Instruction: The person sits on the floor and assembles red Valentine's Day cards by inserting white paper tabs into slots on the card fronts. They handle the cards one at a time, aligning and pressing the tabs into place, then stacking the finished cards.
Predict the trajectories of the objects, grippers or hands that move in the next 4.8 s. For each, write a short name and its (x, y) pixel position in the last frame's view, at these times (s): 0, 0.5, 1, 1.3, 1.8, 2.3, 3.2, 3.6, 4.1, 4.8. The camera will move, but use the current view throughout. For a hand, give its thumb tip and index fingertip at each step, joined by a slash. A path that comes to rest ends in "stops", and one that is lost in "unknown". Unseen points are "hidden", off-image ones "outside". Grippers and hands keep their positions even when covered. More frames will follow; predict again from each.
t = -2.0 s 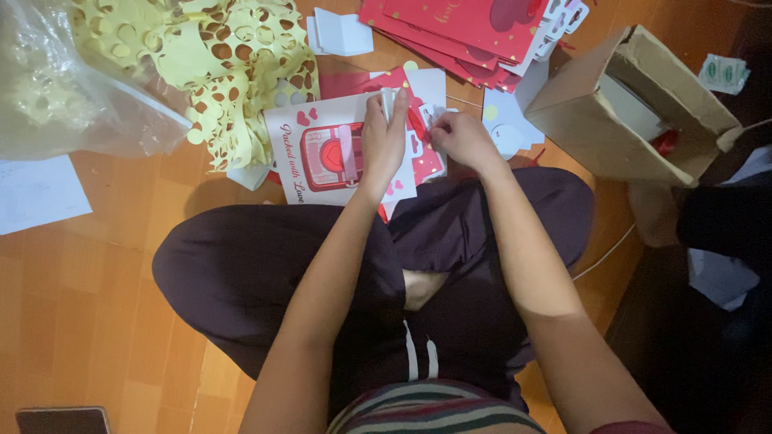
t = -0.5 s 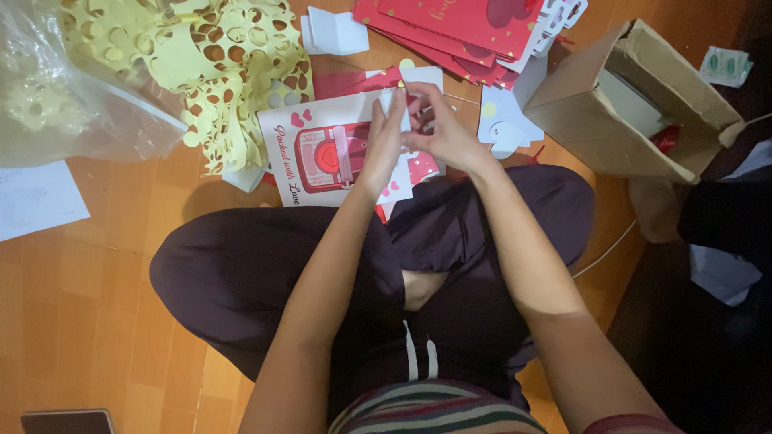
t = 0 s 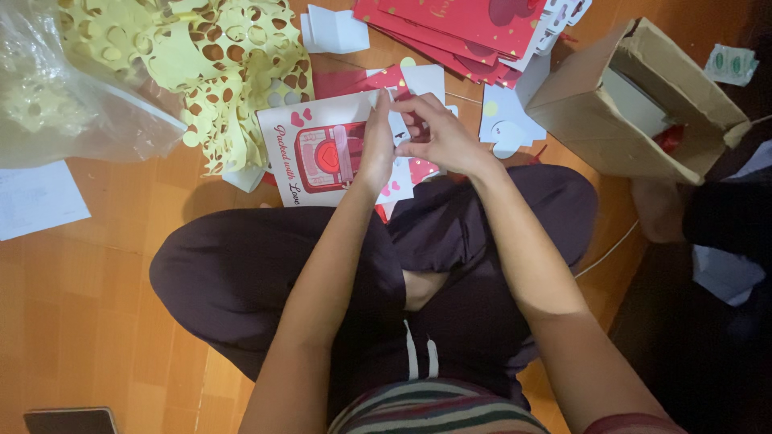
stack of white paper tabs: (393, 121) (394, 123) (397, 126) (400, 127) (400, 127) (400, 127) (397, 109) (386, 106) (378, 114) (396, 117)
white paper hang tab: hidden (396, 121) (399, 117) (407, 115) (408, 113) (411, 112) (418, 99) (425, 95) (432, 95) (424, 102)
left hand: (379, 92)/(403, 100) (381, 95)/(398, 95) (383, 93)/(398, 96) (388, 93)/(412, 103) (388, 88)/(410, 107) (391, 89)/(408, 109) (403, 95)/(410, 103) (383, 106)/(390, 90) (388, 117)/(380, 99) (425, 132)/(390, 100)
right hand: (400, 157)/(389, 112) (408, 136)/(397, 116) (417, 110)/(407, 106) (422, 103)/(413, 102) (425, 102)/(419, 104) (428, 100)/(422, 105) (438, 88)/(429, 103) (447, 89)/(435, 87) (451, 94)/(453, 98) (441, 94)/(436, 96)

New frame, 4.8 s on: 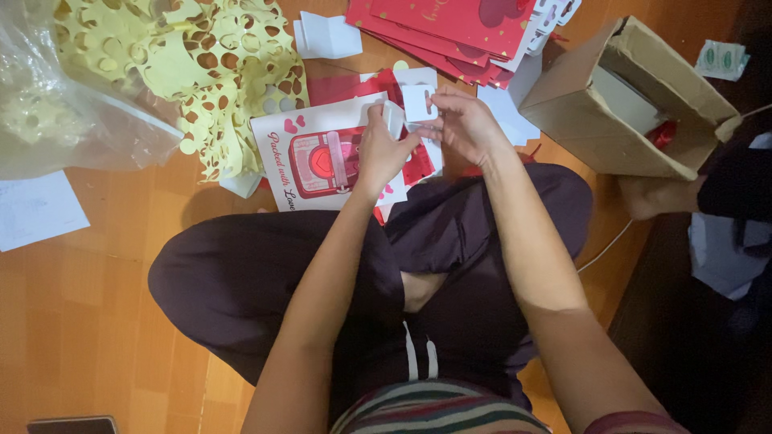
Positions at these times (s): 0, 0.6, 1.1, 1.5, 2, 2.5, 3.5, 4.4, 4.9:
stack of white paper tabs: (392, 118) (383, 114) (391, 116) (385, 115) (404, 121) (412, 120) (365, 117) (355, 175) (329, 183)
white paper hang tab: (419, 102) (431, 87) (433, 92) (434, 88) (428, 90) (442, 76) (444, 79) (419, 98) (498, 150)
white Packed with Love gift bag: (328, 156) (325, 155) (325, 154) (325, 153) (326, 153) (326, 151) (314, 142) stops
white Packed with Love gift bag: (417, 77) (417, 77) (417, 77) (417, 77) (417, 77) (409, 75) (407, 85) (395, 77) (447, 110)
left hand: (421, 132)/(385, 102) (402, 126)/(376, 104) (417, 120)/(382, 102) (394, 132)/(374, 103) (430, 143)/(396, 113) (426, 141)/(401, 111) (382, 125)/(355, 100) (373, 175)/(360, 165) (346, 174)/(324, 164)
right hand: (436, 95)/(431, 97) (451, 87)/(448, 89) (450, 89)/(451, 92) (451, 85)/(450, 89) (447, 87)/(447, 88) (462, 74)/(458, 79) (462, 77)/(457, 79) (431, 95)/(413, 95) (524, 136)/(510, 141)

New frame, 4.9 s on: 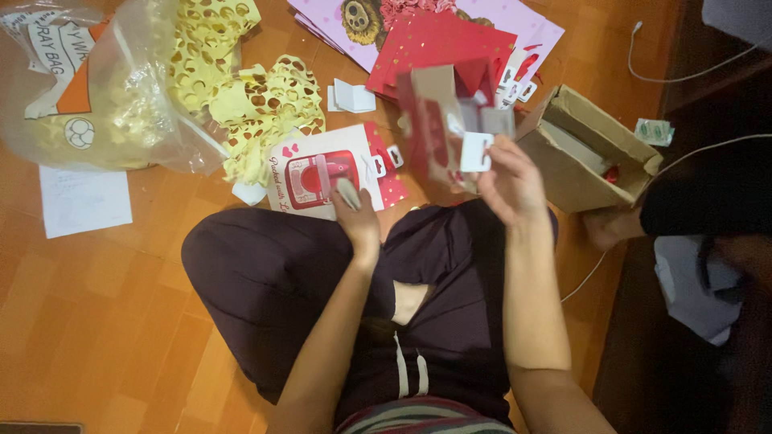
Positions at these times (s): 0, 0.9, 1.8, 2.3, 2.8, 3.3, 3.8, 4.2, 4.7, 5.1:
stack of white paper tabs: (347, 194) (379, 154) (371, 153) (347, 154) (330, 150) (330, 151) (274, 138) (268, 150) (312, 147) (242, 147)
white paper hang tab: (476, 152) (410, 146) (396, 136) (393, 143) (385, 146) (489, 125) (403, 155) (397, 144) (420, 156) (433, 145)
red Valentine's Day gift bag: hidden hidden hidden (372, 180) (361, 158) (438, 85) (340, 157) (340, 157) (377, 159) (372, 165)
white Packed with Love gift bag: (440, 123) (335, 153) (318, 157) (307, 159) (299, 153) (308, 156) (306, 122) (299, 124) (322, 195) (312, 185)
yellow paper sheet with round holes: (268, 115) (268, 115) (268, 115) (268, 115) (268, 115) (268, 115) (268, 115) (263, 106) (290, 99) (284, 99)
left hand: (361, 187)/(345, 180) (385, 171)/(375, 149) (392, 168)/(362, 149) (360, 168)/(335, 145) (347, 164)/(322, 143) (348, 148)/(319, 137) (285, 144)/(259, 134) (282, 161)/(251, 161) (323, 156)/(298, 146) (259, 132)/(257, 130)
right hand: (493, 141)/(484, 145) (421, 139)/(421, 146) (408, 134)/(392, 136) (405, 145)/(387, 147) (398, 148)/(379, 145) (507, 111)/(500, 121) (414, 149)/(405, 150) (408, 145)/(398, 145) (432, 154)/(430, 156) (446, 145)/(446, 148)

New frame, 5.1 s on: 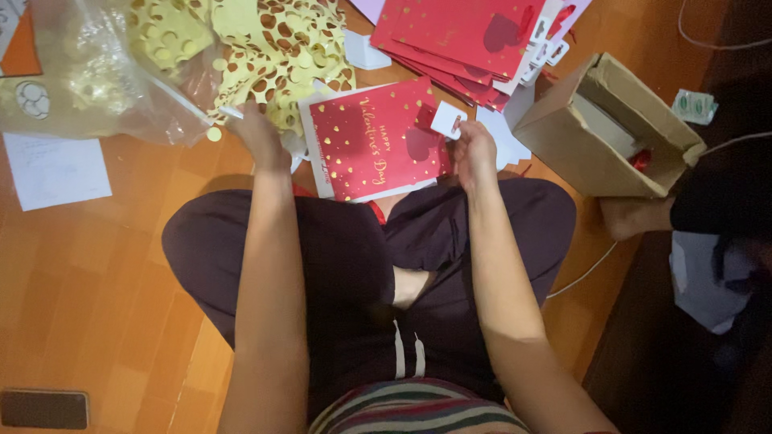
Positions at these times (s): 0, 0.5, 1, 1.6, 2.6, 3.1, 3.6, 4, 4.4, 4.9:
stack of white paper tabs: (233, 113) (393, 134) (403, 126) (397, 126) stops
white paper hang tab: (449, 121) (453, 118) (436, 134) (475, 91) (431, 132) stops
red Valentine's Day gift bag: (379, 140) (379, 144) (365, 143) stops
yellow paper sheet with round holes: (280, 58) (292, 70) stops
left hand: (251, 96)/(249, 93) (395, 143)/(382, 118) (435, 141)/(401, 125) (413, 138)/(397, 125) (413, 140)/(402, 130) stops
right hand: (464, 122)/(463, 125) (469, 123)/(467, 124) (454, 133)/(454, 137) (483, 84)/(482, 89) (439, 126)/(445, 128) stops

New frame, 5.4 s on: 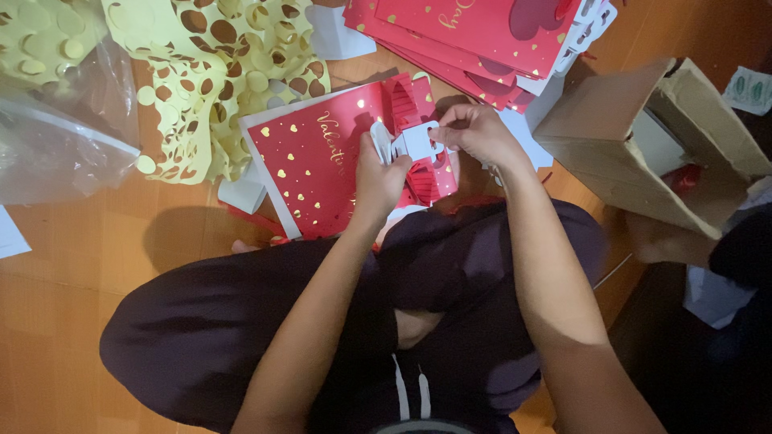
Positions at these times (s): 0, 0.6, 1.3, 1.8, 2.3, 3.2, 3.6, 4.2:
right hand: (432, 133)/(438, 135) (432, 133)/(438, 135) (433, 134)/(439, 135) (432, 133)/(440, 135) (429, 129)/(438, 125) (407, 138)/(442, 113) (411, 146)/(443, 104) (412, 124)/(442, 107)

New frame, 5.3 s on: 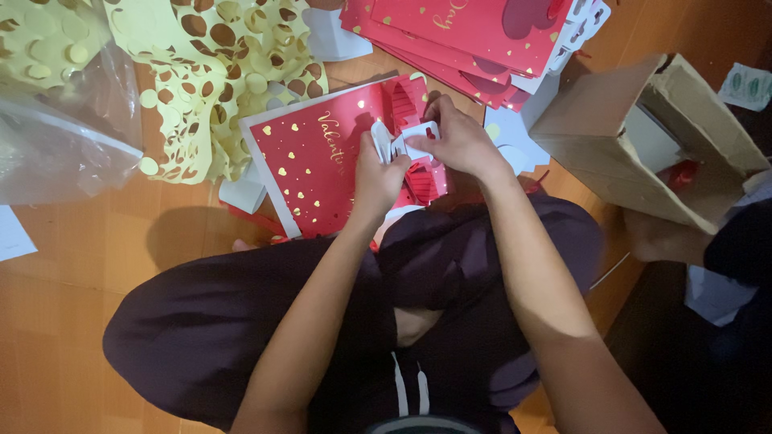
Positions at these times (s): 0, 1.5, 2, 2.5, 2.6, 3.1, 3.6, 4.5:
stack of white paper tabs: (381, 141) (386, 137) (340, 116) (303, 110) (317, 109) (368, 107) (371, 113) (399, 136)
white paper hang tab: (420, 139) (428, 140) (443, 131) (543, 90) (586, 78) (618, 29) (592, 45) (592, 45)
red Valentine's Day gift bag: (337, 157) (338, 153) (361, 156) (421, 98) (465, 47) outside outside outside
left hand: (404, 155)/(389, 139) (423, 154)/(393, 137) (372, 120)/(357, 101) (341, 108)/(319, 87) (354, 113)/(337, 91) (393, 108)/(392, 97) (335, 88)/(378, 80) (363, 97)/(394, 91)
right hand: (410, 146)/(434, 118) (419, 125)/(419, 126) (431, 128)/(423, 113) (544, 75)/(528, 71) (599, 68)/(577, 55) (569, 34)/(651, 2) (402, 139)/(412, 88) (410, 116)/(407, 124)

